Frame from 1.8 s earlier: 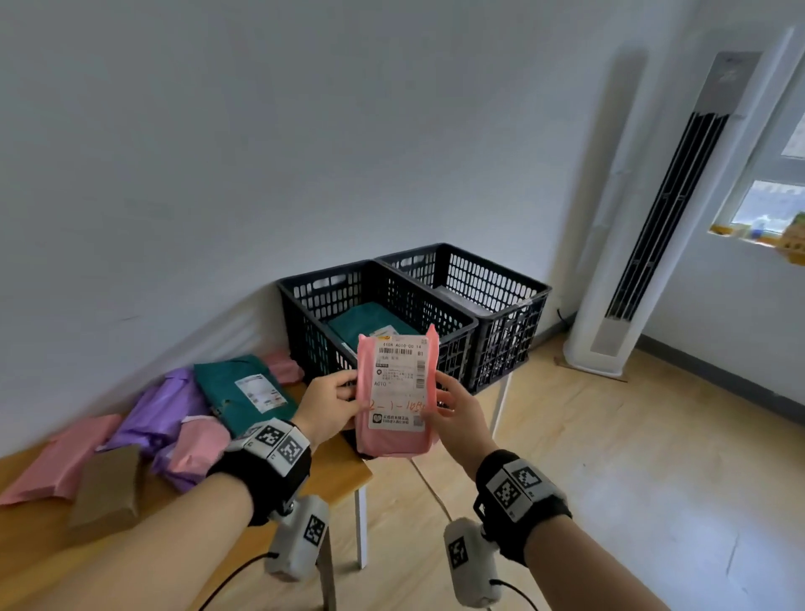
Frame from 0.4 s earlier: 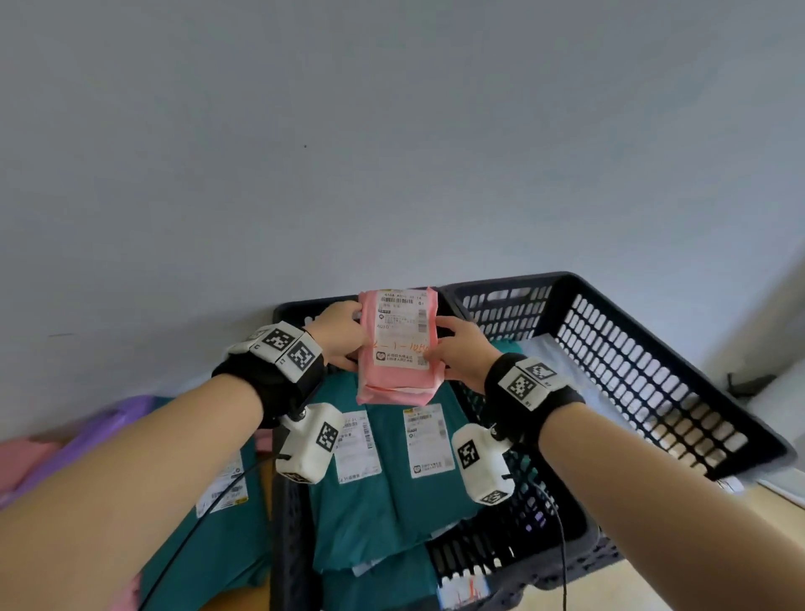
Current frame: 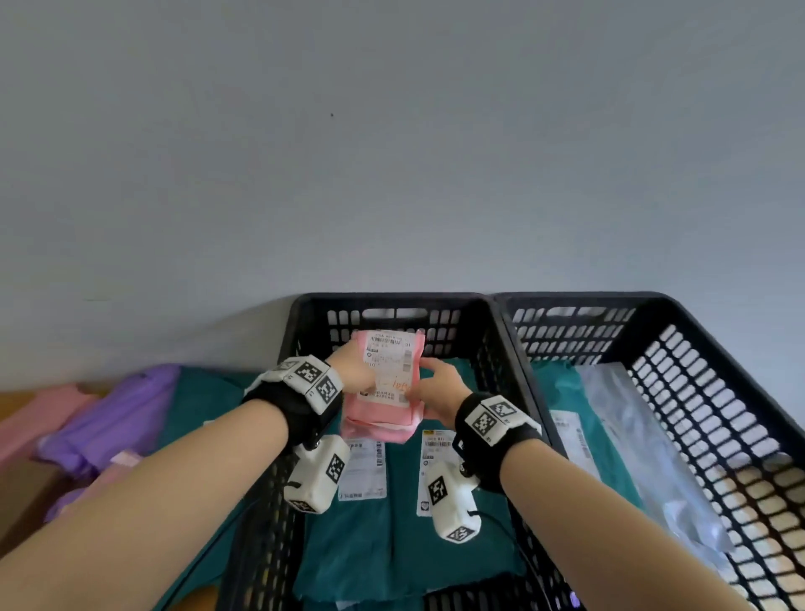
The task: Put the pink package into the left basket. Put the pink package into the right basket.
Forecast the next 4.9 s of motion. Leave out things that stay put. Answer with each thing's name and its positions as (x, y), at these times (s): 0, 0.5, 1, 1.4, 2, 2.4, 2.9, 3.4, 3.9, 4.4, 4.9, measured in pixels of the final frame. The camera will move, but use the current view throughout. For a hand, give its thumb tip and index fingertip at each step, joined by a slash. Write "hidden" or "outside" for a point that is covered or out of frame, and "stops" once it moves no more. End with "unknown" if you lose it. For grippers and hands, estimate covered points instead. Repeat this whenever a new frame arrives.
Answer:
pink package with white label: (385, 382) (366, 396) (367, 402) (366, 403) (362, 399) (368, 400) (370, 394) stops
left hand: (368, 388)/(372, 364) (385, 419)/(343, 365) (379, 415)/(357, 369) (365, 430)/(355, 374) (371, 421)/(357, 378) (369, 385)/(364, 353) (319, 357)/(329, 301) outside outside outside outside
right hand: (408, 397)/(409, 367) (374, 406)/(382, 382) (378, 412)/(382, 372) (363, 418)/(371, 376) (364, 413)/(373, 373) (373, 381)/(395, 350) (353, 355)/(380, 324) (73, 538)/(146, 459) outside outside outside

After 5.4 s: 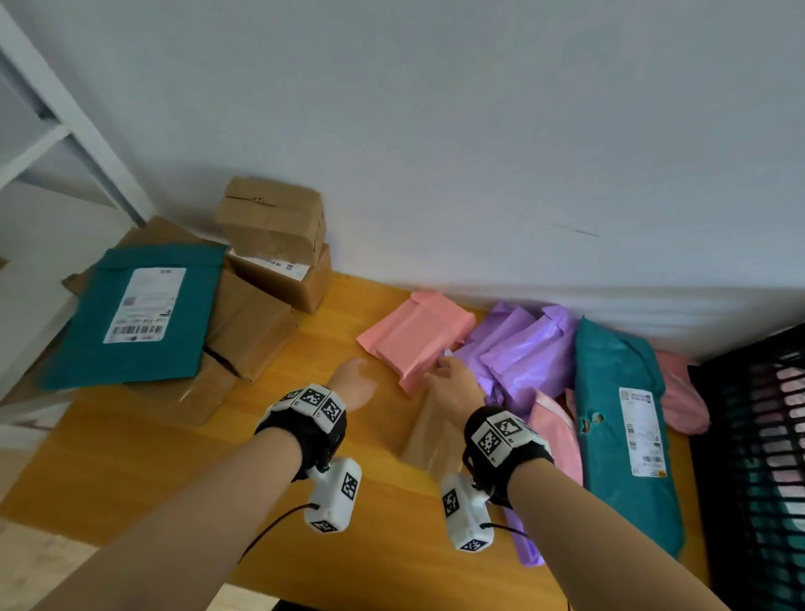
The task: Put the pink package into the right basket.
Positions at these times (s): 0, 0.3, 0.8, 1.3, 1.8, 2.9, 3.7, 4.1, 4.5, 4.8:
pink package with white label: (416, 335) (416, 335) (416, 335) (420, 327) (419, 328) (424, 393) (360, 443) (315, 477) (345, 472) (350, 430)
left hand: (374, 383)/(363, 361) (371, 371)/(368, 364) (382, 351)/(379, 354) (393, 343)/(372, 342) (399, 352)/(392, 342) (400, 459)/(399, 444) (327, 473)/(329, 369) (297, 473)/(309, 465) (311, 457)/(303, 472) (312, 440)/(307, 438)
right hand: (419, 376)/(430, 367) (422, 372)/(434, 352) (407, 370)/(420, 344) (402, 360)/(423, 339) (410, 360)/(432, 337) (414, 403)/(420, 404) (397, 464)/(383, 462) (364, 480)/(348, 453) (360, 490)/(345, 486) (375, 452)/(407, 358)

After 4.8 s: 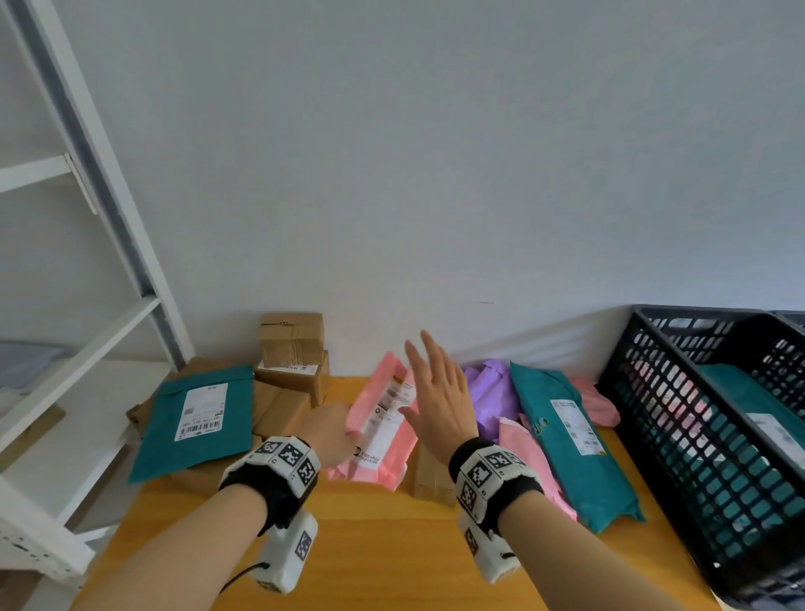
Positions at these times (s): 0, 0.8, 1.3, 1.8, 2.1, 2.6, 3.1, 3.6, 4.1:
pink package with white label: (381, 426) (382, 349) (379, 341) (397, 411) (445, 497) outside outside outside outside
left hand: (362, 427)/(357, 431) (361, 371)/(353, 347) (349, 366)/(344, 336) (363, 438)/(365, 400) (408, 529)/(410, 485) outside outside outside outside
right hand: (402, 415)/(408, 345) (405, 366)/(412, 345) (402, 360)/(411, 334) (419, 437)/(433, 406) (469, 540)/(482, 503) outside outside outside outside

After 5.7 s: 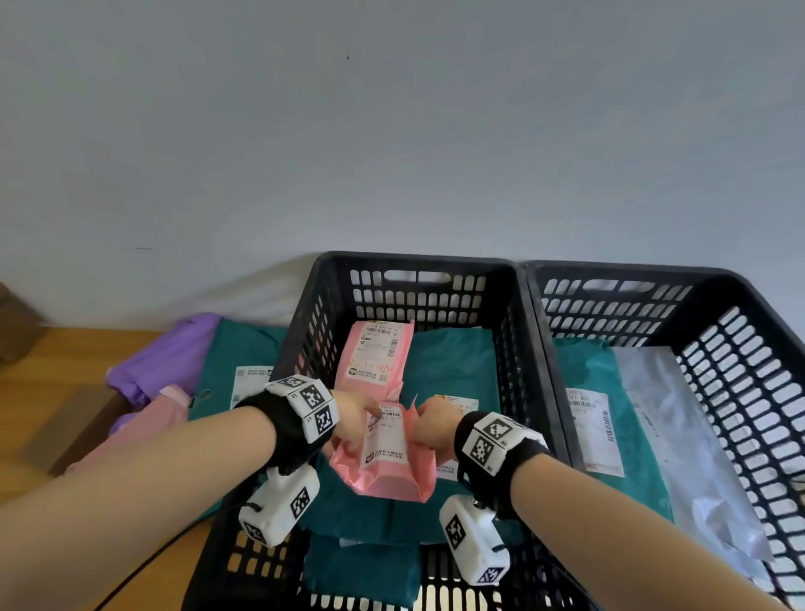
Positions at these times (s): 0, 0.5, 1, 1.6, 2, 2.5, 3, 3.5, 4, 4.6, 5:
pink package with white label: (385, 447) (369, 459) (366, 457) (366, 460) (366, 460) (358, 465) stops
pink package with white label: (141, 426) (141, 426) (141, 426) (141, 426) (141, 426) (141, 426) (141, 426) (141, 426) (141, 426) (141, 426) (130, 448)
right hand: (406, 438)/(408, 437) (401, 460)/(400, 455) (390, 429)/(404, 432) (399, 474)/(392, 424) (392, 474)/(393, 421) (402, 372)/(412, 339) (325, 285)/(344, 265) (69, 327)/(123, 296) outside/(40, 451) (74, 506)/(121, 466) (113, 449)/(147, 438)

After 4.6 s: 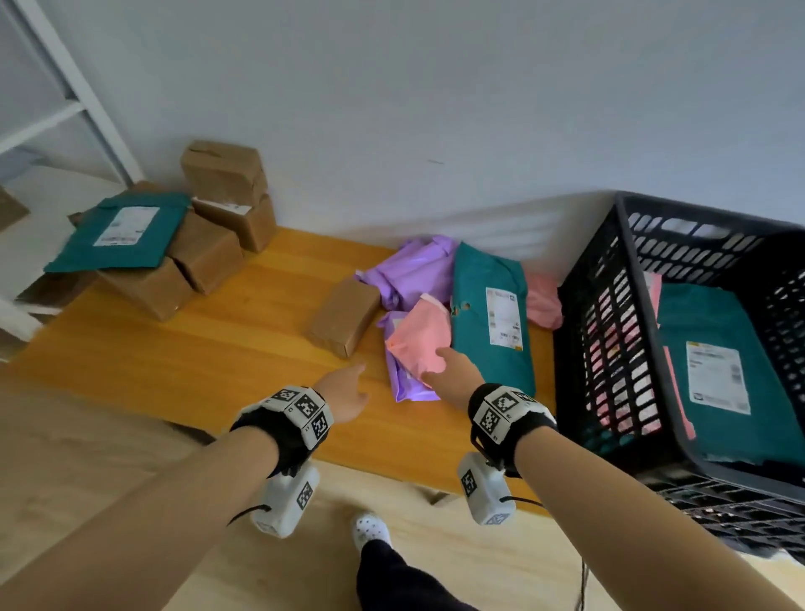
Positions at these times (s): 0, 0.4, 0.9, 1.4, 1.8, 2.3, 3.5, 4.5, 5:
pink package with white label: (420, 338) (420, 338) (421, 333) (425, 335) (433, 344) (452, 329) (368, 232) (352, 167) (344, 105)
left hand: (367, 389)/(362, 355) (374, 357)/(382, 336) (383, 347)/(388, 345) (372, 365)/(398, 362) (400, 353)/(414, 347) (427, 315)/(437, 296) (345, 208)/(352, 214) (311, 168)/(316, 144) (298, 112)/(301, 80)
right hand: (425, 371)/(439, 348) (421, 334)/(432, 332) (404, 333)/(436, 328) (415, 342)/(435, 341) (447, 339)/(453, 339) (465, 305)/(471, 318) (397, 218)/(447, 173) (376, 189)/(398, 157) (373, 129)/(393, 85)

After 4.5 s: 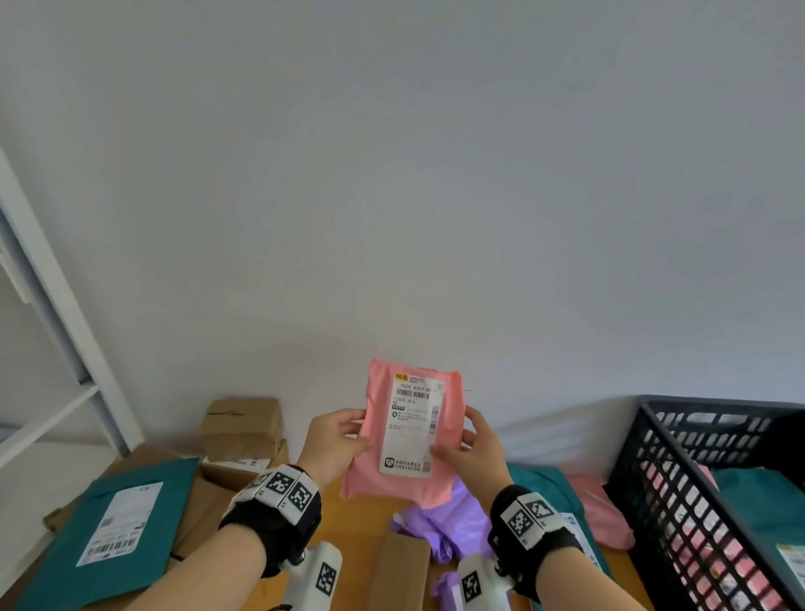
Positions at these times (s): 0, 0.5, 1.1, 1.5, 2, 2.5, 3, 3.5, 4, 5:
pink package with white label: (406, 431) (401, 384) (413, 400) (521, 452) outside hidden hidden outside outside outside
left hand: (370, 444)/(370, 415) (361, 399)/(364, 372) (371, 408)/(376, 383) (469, 452)/(478, 423) outside/(793, 564) outside outside outside outside outside
right hand: (436, 452)/(450, 413) (433, 402)/(446, 362) (446, 427)/(462, 379) (548, 497)/(578, 447) outside unknown

